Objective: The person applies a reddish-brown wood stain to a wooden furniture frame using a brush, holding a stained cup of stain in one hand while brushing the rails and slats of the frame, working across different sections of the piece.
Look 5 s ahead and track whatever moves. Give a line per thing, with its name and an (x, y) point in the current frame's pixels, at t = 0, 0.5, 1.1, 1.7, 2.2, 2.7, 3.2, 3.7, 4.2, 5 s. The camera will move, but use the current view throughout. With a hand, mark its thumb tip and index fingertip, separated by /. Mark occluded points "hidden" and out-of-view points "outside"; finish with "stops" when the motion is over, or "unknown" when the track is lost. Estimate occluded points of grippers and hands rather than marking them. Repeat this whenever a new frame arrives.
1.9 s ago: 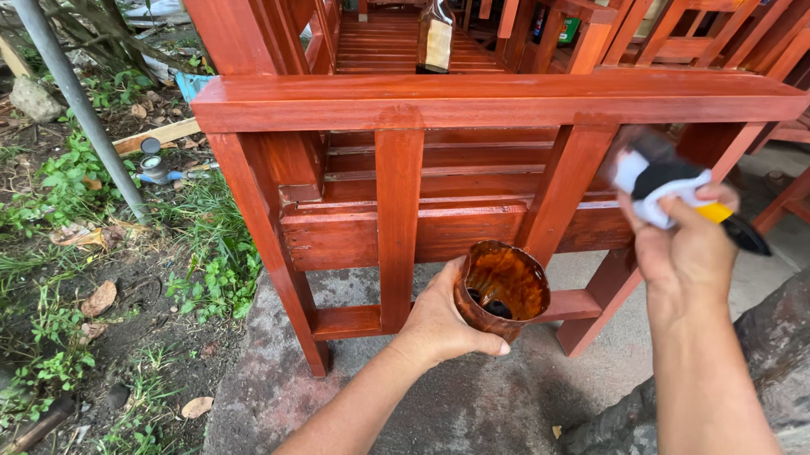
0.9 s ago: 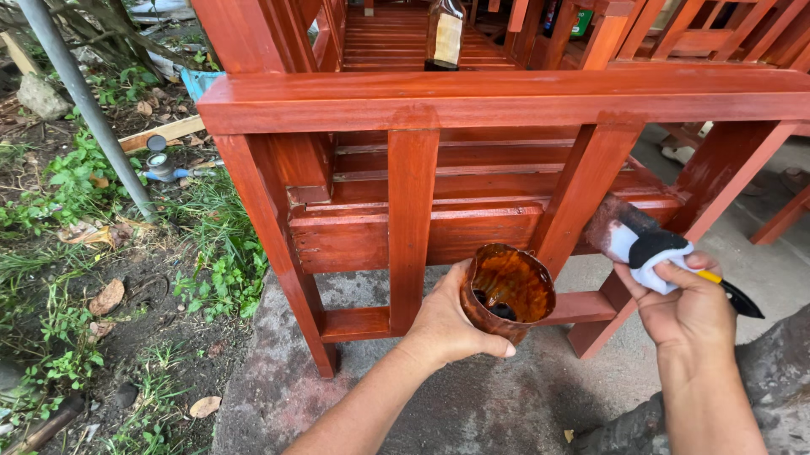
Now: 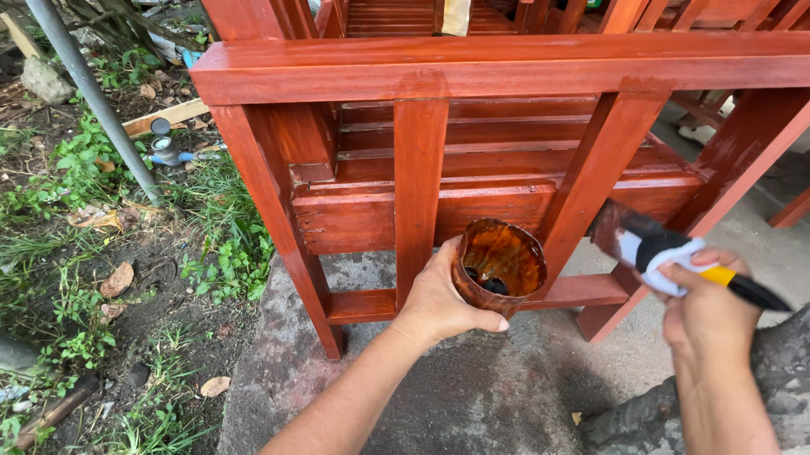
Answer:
brown stain-coated cup: (500, 267) (508, 268) (500, 296) (497, 306) (491, 305) (482, 298) (489, 302) (488, 301) (487, 293) (509, 288)
black and yellow paintbrush wrapped in white cloth: (677, 259) (635, 290) (682, 286) (549, 319) (663, 284) (602, 302) (615, 289) (578, 298) (622, 262) (610, 280)
left hand: (506, 327)/(474, 238) (512, 329)/(483, 241) (501, 355)/(470, 261) (502, 367)/(474, 277) (497, 354)/(471, 283) (485, 349)/(457, 273) (493, 353)/(464, 277) (491, 352)/(461, 277) (491, 346)/(462, 270) (513, 343)/(483, 260)
right hand: (664, 266)/(700, 256) (630, 294)/(658, 288) (669, 302)/(686, 288) (566, 339)/(556, 328) (652, 288)/(674, 282) (599, 301)/(614, 292) (609, 296)/(617, 290) (581, 313)/(582, 304) (618, 281)/(608, 273) (607, 292)/(600, 284)

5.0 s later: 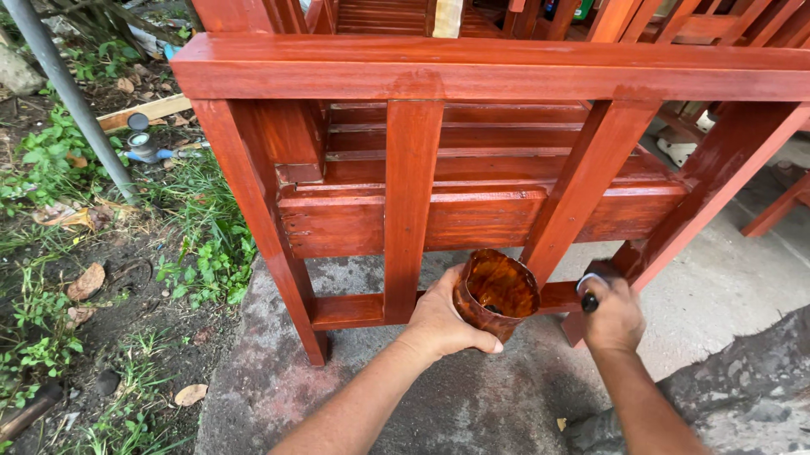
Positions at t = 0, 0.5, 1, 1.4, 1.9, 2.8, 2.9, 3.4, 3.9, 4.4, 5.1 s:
brown stain-coated cup: (496, 293) (500, 294) (503, 297) (503, 298) (499, 294) (502, 288) (503, 287) (516, 290) (537, 280) (566, 265) (572, 257)
black and yellow paintbrush wrapped in white cloth: (594, 286) (674, 259) (606, 311) (658, 273) (643, 278) (684, 220) (699, 191) (701, 151) (685, 145) (653, 172) (664, 171)
left hand: (500, 348)/(470, 265) (502, 351)/(473, 269) (504, 352)/(475, 272) (504, 354)/(475, 273) (500, 349)/(473, 268) (503, 344)/(476, 263) (505, 344)/(477, 263) (516, 347)/(486, 259) (536, 342)/(514, 250) (559, 324)/(540, 232) (568, 317)/(550, 226)
right hand: (591, 298)/(583, 290) (664, 271)/(669, 271) (598, 321)/(599, 314) (647, 292)/(642, 291) (645, 286)/(639, 285) (676, 252)/(664, 241) (692, 231)/(675, 220) (688, 183)/(678, 184) (671, 165)/(663, 172) (651, 182)/(638, 181) (657, 188)/(642, 186)

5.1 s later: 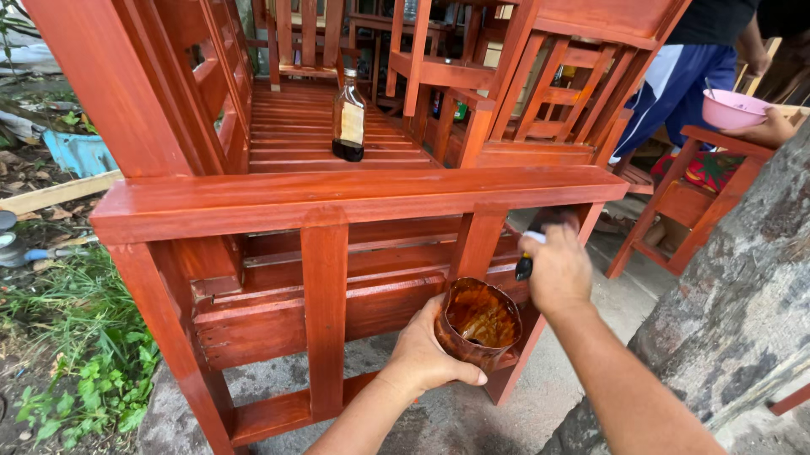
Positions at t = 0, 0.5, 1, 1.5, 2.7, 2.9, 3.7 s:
brown stain-coated cup: (478, 322) (478, 316) (467, 318) (468, 316) (459, 332) (470, 334) (458, 332)
black and yellow paintbrush wrapped in white cloth: (535, 240) (535, 232) (549, 239) (555, 231) (521, 342) (566, 291) (534, 343)
left hand: (482, 379)/(457, 295) (481, 371)/(456, 290) (468, 377)/(443, 295) (471, 376)/(445, 292) (461, 395)/(435, 309) (475, 394)/(449, 305) (463, 396)/(437, 305)
right hand: (534, 254)/(523, 253) (536, 245)/(526, 242) (547, 254)/(543, 245) (551, 233)/(550, 226) (521, 356)/(519, 349) (561, 309)/(559, 305) (531, 358)/(528, 351)

